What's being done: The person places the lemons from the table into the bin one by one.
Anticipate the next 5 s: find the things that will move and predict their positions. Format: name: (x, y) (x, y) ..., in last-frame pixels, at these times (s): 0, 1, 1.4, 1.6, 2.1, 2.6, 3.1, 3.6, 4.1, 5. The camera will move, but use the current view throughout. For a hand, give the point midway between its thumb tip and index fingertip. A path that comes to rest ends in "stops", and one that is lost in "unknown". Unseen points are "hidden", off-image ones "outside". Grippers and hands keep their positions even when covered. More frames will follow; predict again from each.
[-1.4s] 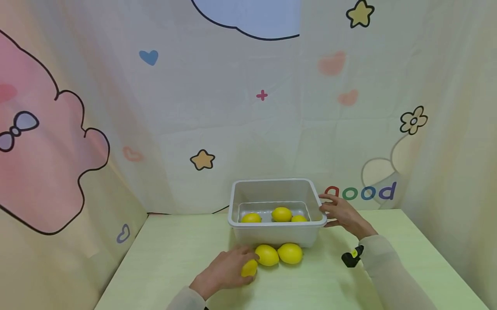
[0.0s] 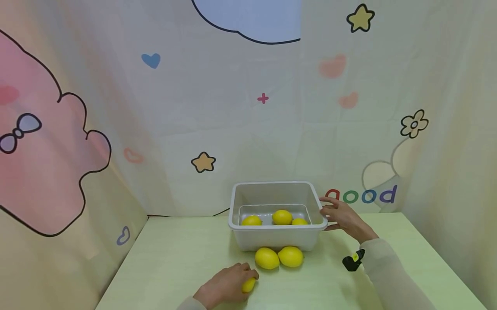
yellow lemon: (246, 283) (245, 268) (244, 255) (245, 248) (245, 229) (249, 215) (254, 206) (257, 195) (256, 190) (253, 196)
left hand: (257, 278) (254, 264) (254, 251) (254, 244) (254, 226) (258, 214) (262, 206) (265, 196) (264, 192) (262, 196)

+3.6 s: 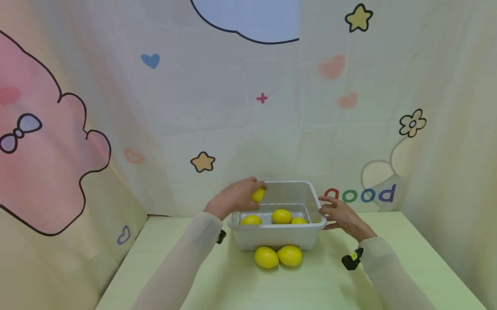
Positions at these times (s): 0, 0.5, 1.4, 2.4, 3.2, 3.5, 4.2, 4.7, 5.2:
yellow lemon: (256, 195) (255, 190) (252, 195) (249, 216) stops
left hand: (264, 195) (263, 192) (261, 195) (272, 195) (276, 194) (275, 196) (271, 204) (271, 212) (271, 222)

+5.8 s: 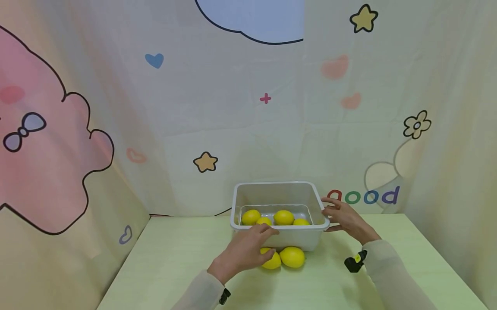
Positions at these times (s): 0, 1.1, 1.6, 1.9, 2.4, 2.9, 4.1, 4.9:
yellow lemon: (270, 259) (271, 259) (271, 269) (269, 274) (268, 279) (267, 274) (259, 245) (258, 216)
left hand: (277, 236) (276, 252) (276, 261) (277, 269) (273, 275) (272, 270) (266, 241) (265, 216)

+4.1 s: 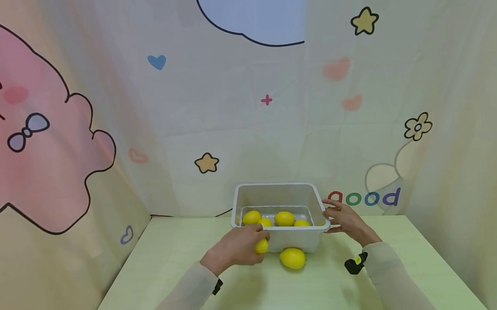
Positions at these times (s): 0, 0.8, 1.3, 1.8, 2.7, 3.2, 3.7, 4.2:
yellow lemon: (260, 245) (270, 217) (277, 203) (284, 194) (270, 184) (269, 185) (270, 191) (289, 211)
left hand: (267, 242) (266, 217) (266, 204) (268, 197) (269, 190) (271, 191) (273, 193) (276, 192)

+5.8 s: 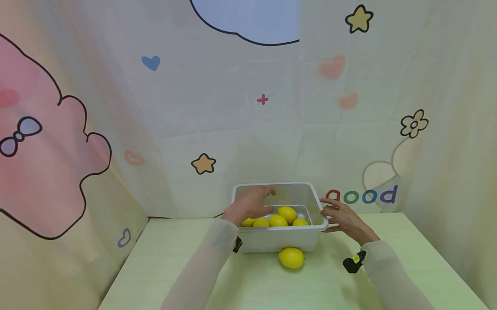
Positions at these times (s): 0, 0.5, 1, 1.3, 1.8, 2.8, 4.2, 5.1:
yellow lemon: (291, 257) (291, 257) (291, 257) (291, 257) (291, 257) (293, 259) (293, 279) (292, 278)
left hand: (276, 199) (285, 204) (290, 218) (291, 228) (295, 245) (297, 254) (297, 273) (296, 273)

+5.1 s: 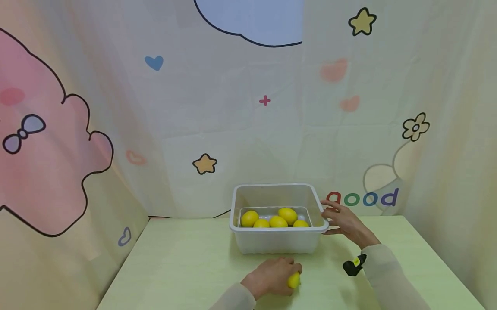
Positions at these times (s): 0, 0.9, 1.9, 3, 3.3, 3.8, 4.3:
yellow lemon: (292, 279) (289, 259) (286, 226) (273, 197) (271, 193) stops
left hand: (296, 274) (294, 256) (292, 224) (280, 197) (278, 194) stops

